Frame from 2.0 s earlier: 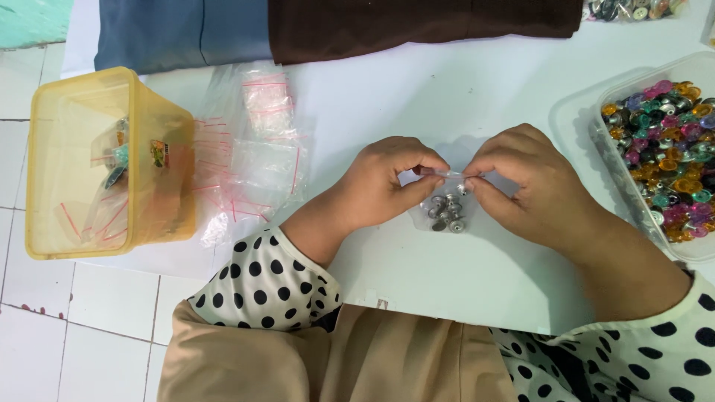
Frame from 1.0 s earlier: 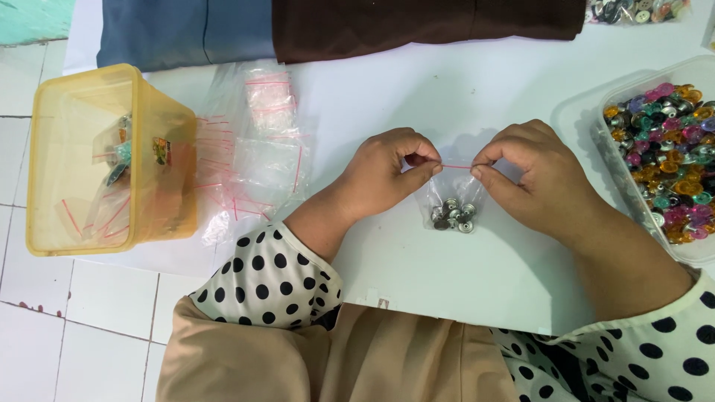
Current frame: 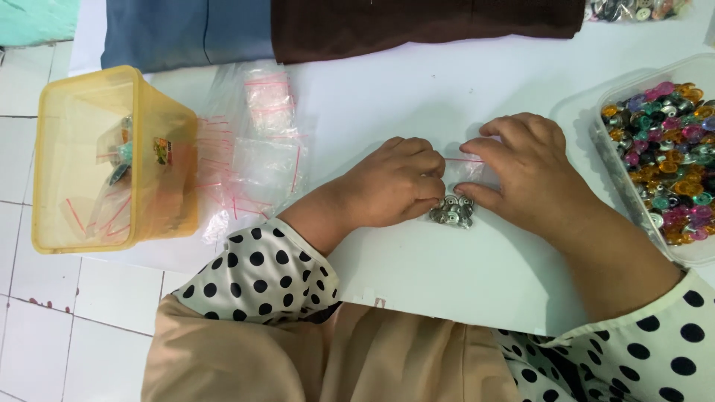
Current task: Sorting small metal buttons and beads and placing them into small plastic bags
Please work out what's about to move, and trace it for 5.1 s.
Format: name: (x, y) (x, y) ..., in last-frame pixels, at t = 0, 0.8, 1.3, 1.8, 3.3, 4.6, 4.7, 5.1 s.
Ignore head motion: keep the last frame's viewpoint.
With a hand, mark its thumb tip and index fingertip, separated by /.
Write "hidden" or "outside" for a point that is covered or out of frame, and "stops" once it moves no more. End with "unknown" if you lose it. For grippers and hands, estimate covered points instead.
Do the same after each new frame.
small zip bag of silver buttons: (456, 192) (459, 199) (457, 196) (457, 195) (452, 210) (454, 203) (456, 235) (466, 290)
left hand: (439, 196)/(432, 198) (426, 210)/(445, 218) (421, 207)/(440, 211) (432, 206)/(452, 192) (413, 195)/(433, 185) (406, 249)/(432, 218) (400, 288)/(431, 255) (413, 337)/(419, 332)
right hand: (460, 192)/(467, 151) (464, 210)/(461, 168) (470, 205)/(470, 161) (457, 189)/(472, 128) (456, 251)/(435, 175) (479, 280)/(462, 204) (479, 321)/(457, 246) (472, 335)/(448, 317)

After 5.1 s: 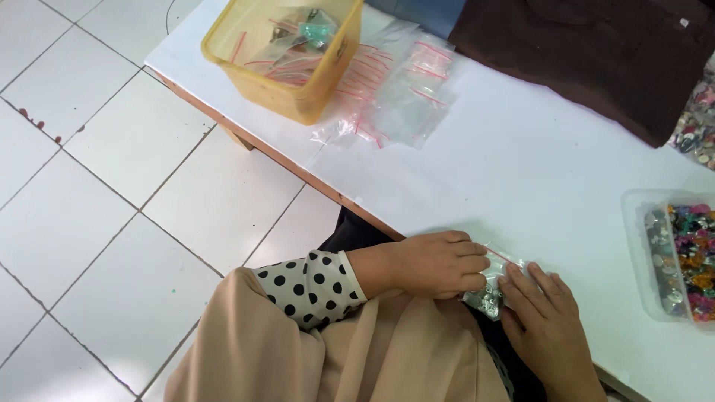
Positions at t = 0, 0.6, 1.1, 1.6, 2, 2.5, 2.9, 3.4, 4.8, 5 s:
small zip bag of silver buttons: (489, 284) (485, 297) (438, 287) (404, 196) (334, 1) (298, 41) (298, 41) hidden hidden hidden
left hand: (469, 280)/(475, 279) (454, 286)/(462, 294) (413, 265)/(421, 254) (357, 181)/(361, 157) outside (391, 219)/(396, 200) (426, 254)/(444, 232) (612, 286)/(657, 264) (673, 240)/outside (674, 240)/(714, 201)
right hand: (505, 304)/(500, 279) (493, 298)/(488, 295) (419, 289)/(414, 290) (401, 173)/(400, 160) outside (425, 160)/(425, 152) (553, 232)/(557, 225) outside outside/(691, 309) (699, 280)/(659, 266)

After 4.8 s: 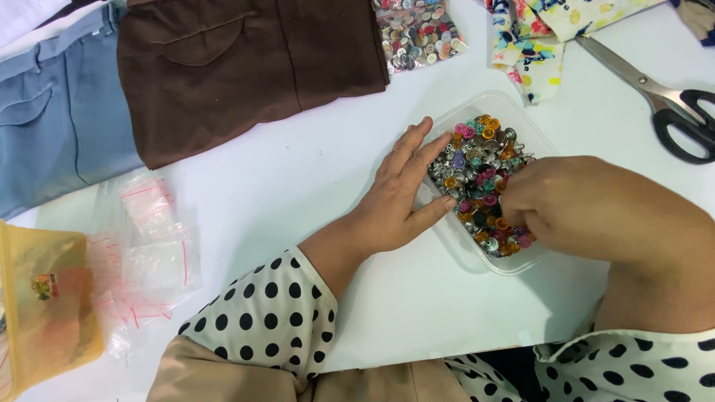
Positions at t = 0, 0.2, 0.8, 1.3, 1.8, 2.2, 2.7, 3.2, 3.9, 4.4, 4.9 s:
silver metal button: hidden hidden hidden hidden hidden hidden hidden (353, 251) (353, 267) stops
silver metal button: hidden hidden hidden hidden hidden (446, 184) (376, 256) (369, 251) (370, 265) stops
left hand: (448, 200)/(445, 136) (448, 200)/(444, 137) (449, 200)/(439, 133) (436, 175)/(437, 130) (430, 146)/(436, 148) (385, 205)/(394, 216) (350, 245)/(343, 251) (353, 259)/(350, 250) (423, 179)/(418, 172) (438, 132)/(442, 141) (370, 245)/(362, 250)
right hand: (539, 211)/(530, 235) (511, 205)/(471, 218) (494, 160)/(483, 164) (483, 175)/(480, 178) (490, 148)/(491, 147) (452, 190)/(456, 191) (371, 269)/(374, 263) (369, 258)/(364, 252) (485, 152)/(476, 147) (483, 152)/(479, 147) (442, 205)/(444, 206)

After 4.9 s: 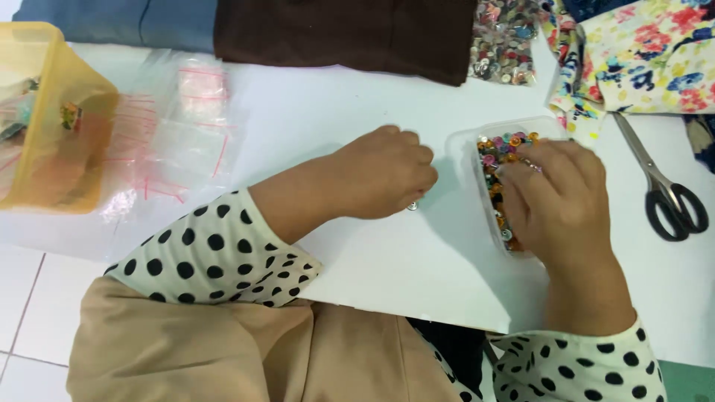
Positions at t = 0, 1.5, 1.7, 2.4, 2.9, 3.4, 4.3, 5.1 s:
silver metal button: hidden hidden hidden hidden (396, 197) (379, 196) hidden (390, 200)
silver metal button: hidden hidden hidden hidden (451, 211) (390, 212) hidden (394, 212)
left hand: (420, 188)/(408, 191) (447, 181)/(448, 174) (518, 162)/(512, 164) (529, 145)/(525, 152) (399, 184)/(397, 186) (369, 185)/(370, 188) (502, 164)/(498, 170) (366, 197)/(361, 198)
right hand: (507, 168)/(508, 169) (538, 167)/(535, 157) (546, 174)/(532, 162) (545, 176)/(543, 166) (455, 213)/(455, 217) (394, 209)/(393, 212) (562, 147)/(566, 152) (397, 212)/(398, 212)

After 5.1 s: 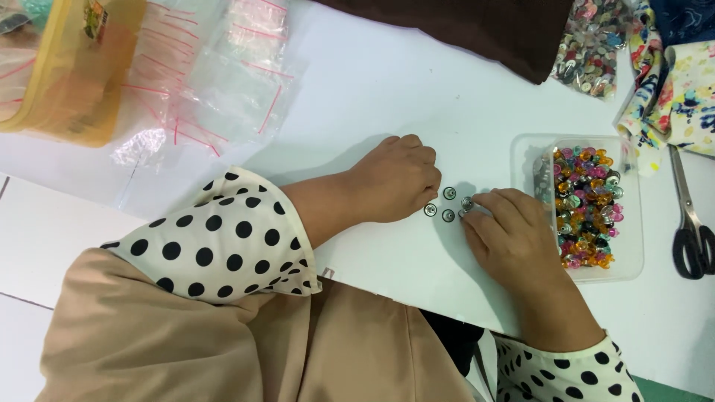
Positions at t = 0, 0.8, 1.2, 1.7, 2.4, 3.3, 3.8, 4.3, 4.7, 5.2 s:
silver metal button: hidden hidden hidden hidden (619, 178) (471, 241) (470, 197) (461, 196) (458, 203) (458, 203)
left hand: (432, 190)/(423, 189) (433, 220)/(440, 190) (435, 227)/(449, 196) (504, 220)/(524, 201) (570, 213)/(568, 218) (418, 175)/(418, 174) (427, 180)/(424, 182) (428, 178)/(428, 179) (431, 216)/(439, 188) (428, 214)/(442, 188)
right hand: (465, 214)/(468, 216) (460, 221)/(463, 200) (523, 223)/(526, 216) (579, 207)/(586, 194) (640, 194)/(648, 192) (487, 244)/(489, 251) (472, 191)/(472, 194) (470, 202)/(468, 197) (453, 220)/(461, 192) (460, 219)/(459, 196)

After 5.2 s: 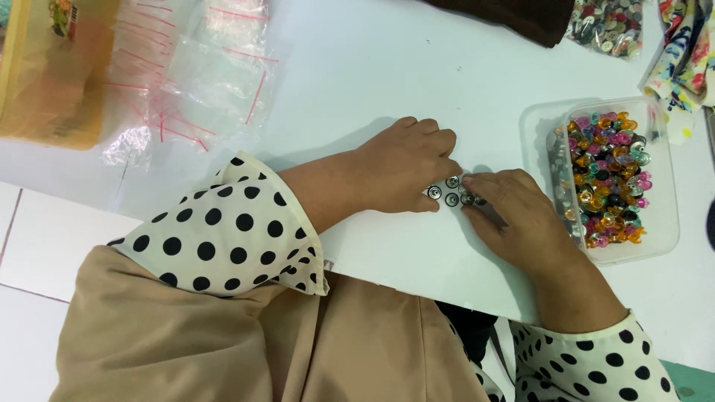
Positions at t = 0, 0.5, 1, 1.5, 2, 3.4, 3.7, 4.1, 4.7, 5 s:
left hand: (431, 201)/(446, 172) (440, 208)/(453, 170) (468, 147)/(484, 131) (632, 138)/(636, 139) (620, 119)/(623, 129) (408, 167)/(407, 173) (414, 188)/(435, 160) (411, 179)/(420, 164) (410, 195)/(434, 158) (412, 200)/(441, 154)
right hand: (465, 205)/(463, 181) (494, 208)/(492, 197) (664, 150)/(656, 133) (649, 154)/(650, 136) (654, 159)/(662, 145) (460, 158)/(463, 154) (460, 165)/(454, 152) (464, 204)/(461, 170) (460, 188)/(459, 161) (449, 213)/(449, 162)

